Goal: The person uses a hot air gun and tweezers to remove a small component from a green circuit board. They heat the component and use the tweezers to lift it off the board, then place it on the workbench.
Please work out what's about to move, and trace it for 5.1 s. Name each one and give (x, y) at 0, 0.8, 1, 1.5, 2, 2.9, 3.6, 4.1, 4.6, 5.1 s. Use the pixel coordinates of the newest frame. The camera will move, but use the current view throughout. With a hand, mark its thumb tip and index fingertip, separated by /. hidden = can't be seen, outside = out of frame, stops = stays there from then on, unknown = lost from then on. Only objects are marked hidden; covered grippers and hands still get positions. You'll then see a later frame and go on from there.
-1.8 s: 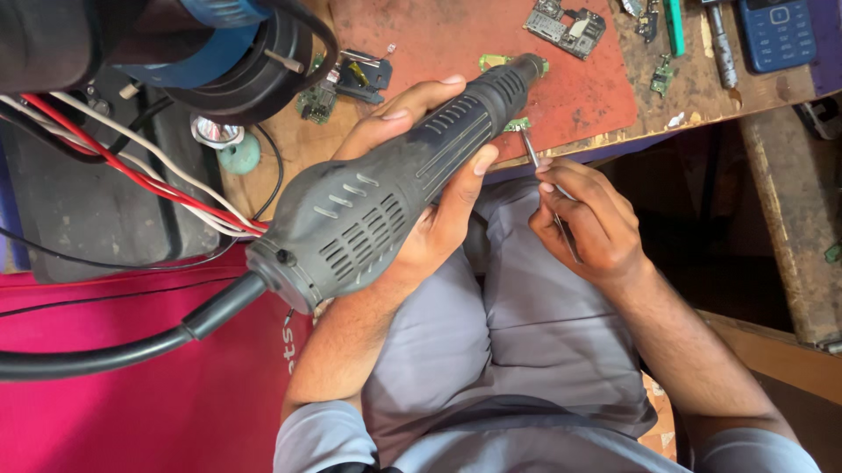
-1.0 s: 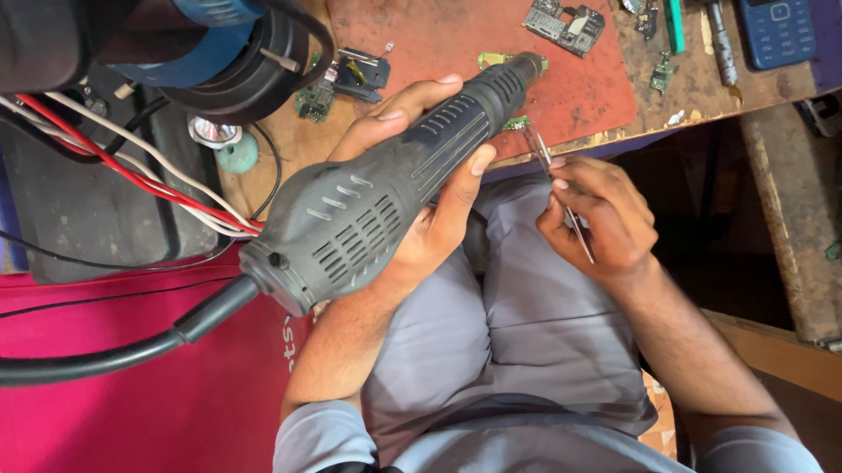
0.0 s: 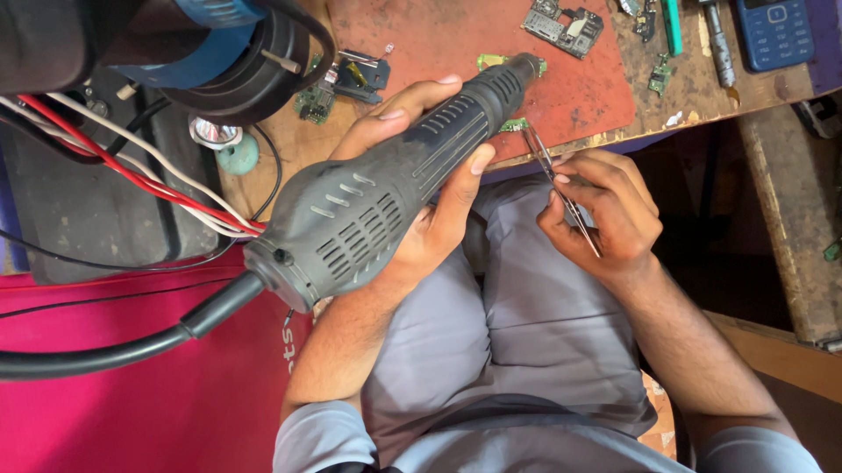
dark grey hot air gun: (385, 185) (386, 185) (386, 184) (385, 187) (389, 188) (392, 193) (413, 154) (419, 154) stops
metal tweezers: (560, 189) (554, 192) (554, 191) (553, 191) (551, 188) (549, 197) (549, 204) stops
left hand: (482, 155)/(406, 116) (485, 156)/(408, 117) (485, 156)/(408, 118) (485, 156)/(407, 116) (489, 156)/(410, 122) (492, 160)/(419, 114) (501, 162)/(490, 136) (499, 170)/(473, 129) (504, 169)/(482, 131) (504, 171)/(490, 146)
right hand: (553, 183)/(567, 179) (550, 186)/(555, 184) (550, 186)/(556, 182) (550, 187)/(556, 187) (544, 191)/(551, 192) (543, 195)/(551, 198) (542, 203)/(548, 206) stops

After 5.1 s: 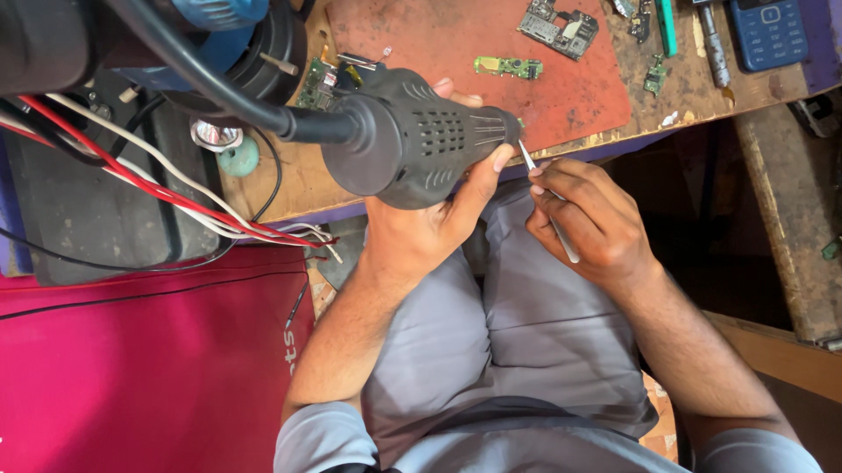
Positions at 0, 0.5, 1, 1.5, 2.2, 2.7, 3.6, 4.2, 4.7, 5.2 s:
dark grey hot air gun: (420, 138) (424, 139) (411, 142) (409, 142) (406, 144) (405, 145) (486, 179) (453, 119) (399, 70) (407, 74)
metal tweezers: (546, 197) (546, 196) (539, 196) (540, 195) (547, 193) (546, 192) (597, 259) (592, 202) (569, 159) (566, 165)
left hand: (498, 157)/(485, 130) (503, 152)/(481, 120) (493, 148)/(448, 98) (492, 151)/(436, 92) (491, 151)/(431, 94) (489, 151)/(426, 93) (544, 204)/(531, 177) (531, 141)/(518, 104) (500, 88)/(488, 47) (503, 93)/(479, 39)
right hand: (538, 195)/(545, 196) (537, 193)/(544, 195) (534, 195)/(534, 193) (537, 193)/(540, 195) (541, 186)/(547, 189) (538, 188)/(546, 189) (584, 261)/(595, 246) (578, 213)/(591, 188) (557, 164)/(570, 149) (553, 159)/(568, 159)

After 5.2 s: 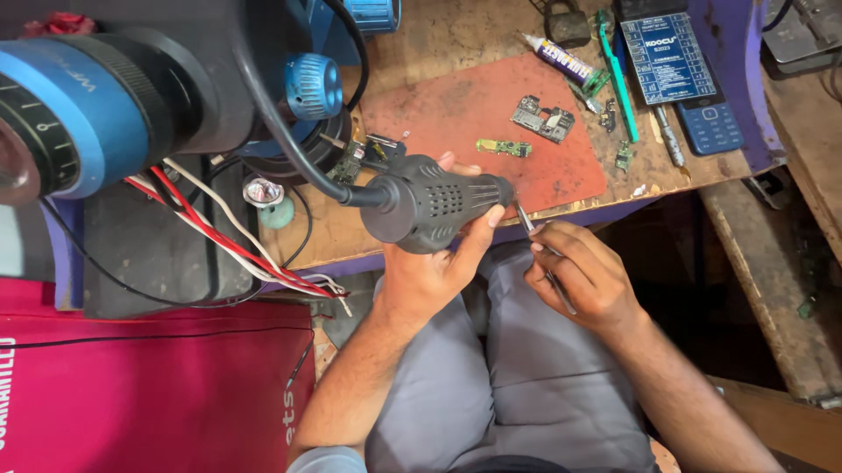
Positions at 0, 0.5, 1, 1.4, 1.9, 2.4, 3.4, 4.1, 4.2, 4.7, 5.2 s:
metal tweezers: (543, 256) (540, 252) (540, 251) (565, 238) (564, 240) (562, 240) (559, 241) (542, 248) (543, 249) (535, 251) (532, 251)
tiny silver component: hidden hidden hidden (539, 176) (536, 178) (532, 182) (529, 185) (514, 196) stops
right hand: (533, 252)/(544, 252) (531, 254)/(538, 249) (532, 251)/(540, 251) (557, 233)/(565, 231) (554, 232)/(563, 233) (554, 234)/(561, 232) (552, 236)/(560, 233) (533, 246)/(541, 241) (536, 245)/(541, 239) (527, 251)/(535, 249) (525, 250)/(532, 251)

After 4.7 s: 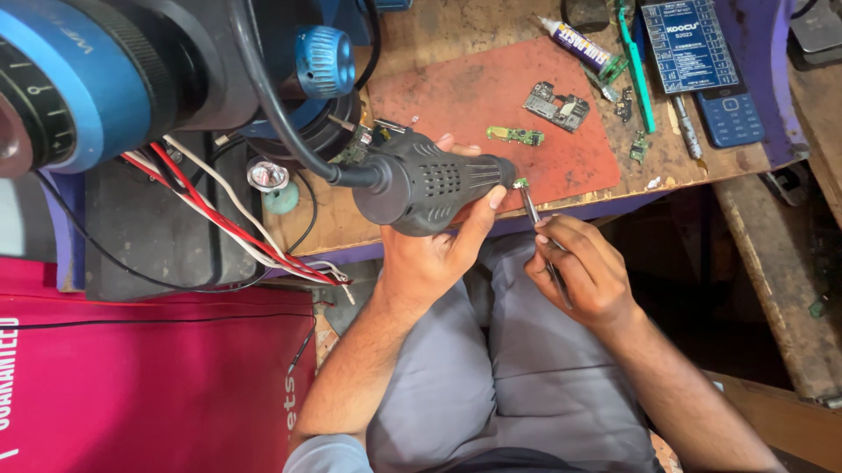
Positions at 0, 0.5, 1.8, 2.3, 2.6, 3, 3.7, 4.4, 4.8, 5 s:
dark grey hot air gun: (430, 183) (430, 183) (435, 183) (439, 185) (439, 184) (439, 185) (443, 186) (446, 183) stops
metal tweezers: (545, 243) (542, 243) (543, 247) (584, 225) (583, 225) (582, 227) (578, 229) (612, 200) stops
right hand: (537, 243)/(545, 242) (534, 242)/(542, 243) (533, 248)/(542, 246) (573, 220)/(579, 212) (572, 221)/(577, 213) (571, 223)/(576, 214) (567, 225)/(572, 217) (604, 196)/(615, 189) stops

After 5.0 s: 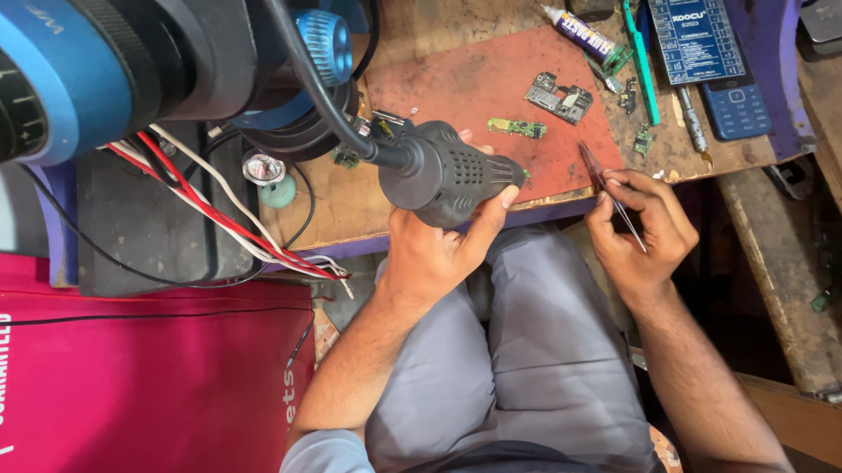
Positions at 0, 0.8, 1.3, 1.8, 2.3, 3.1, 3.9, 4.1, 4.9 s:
dark grey hot air gun: (447, 172) (433, 181) (433, 182) (452, 152) (461, 109) (464, 122) stops
metal tweezers: (613, 196) (611, 195) (621, 197) (630, 185) (623, 202) (611, 205) (584, 221) stops
left hand: (505, 194)/(489, 169) (505, 192)/(486, 157) (509, 186)/(487, 148) (533, 151)/(485, 99) (516, 90)/(457, 64) (516, 102)/(458, 82) stops
right hand: (604, 191)/(616, 186) (601, 193)/(616, 184) (612, 190)/(626, 184) (618, 180)/(631, 170) (606, 195)/(623, 187) (592, 197)/(603, 185) (567, 215)/(577, 204) (566, 219)/(575, 206) (573, 209)/(582, 204)

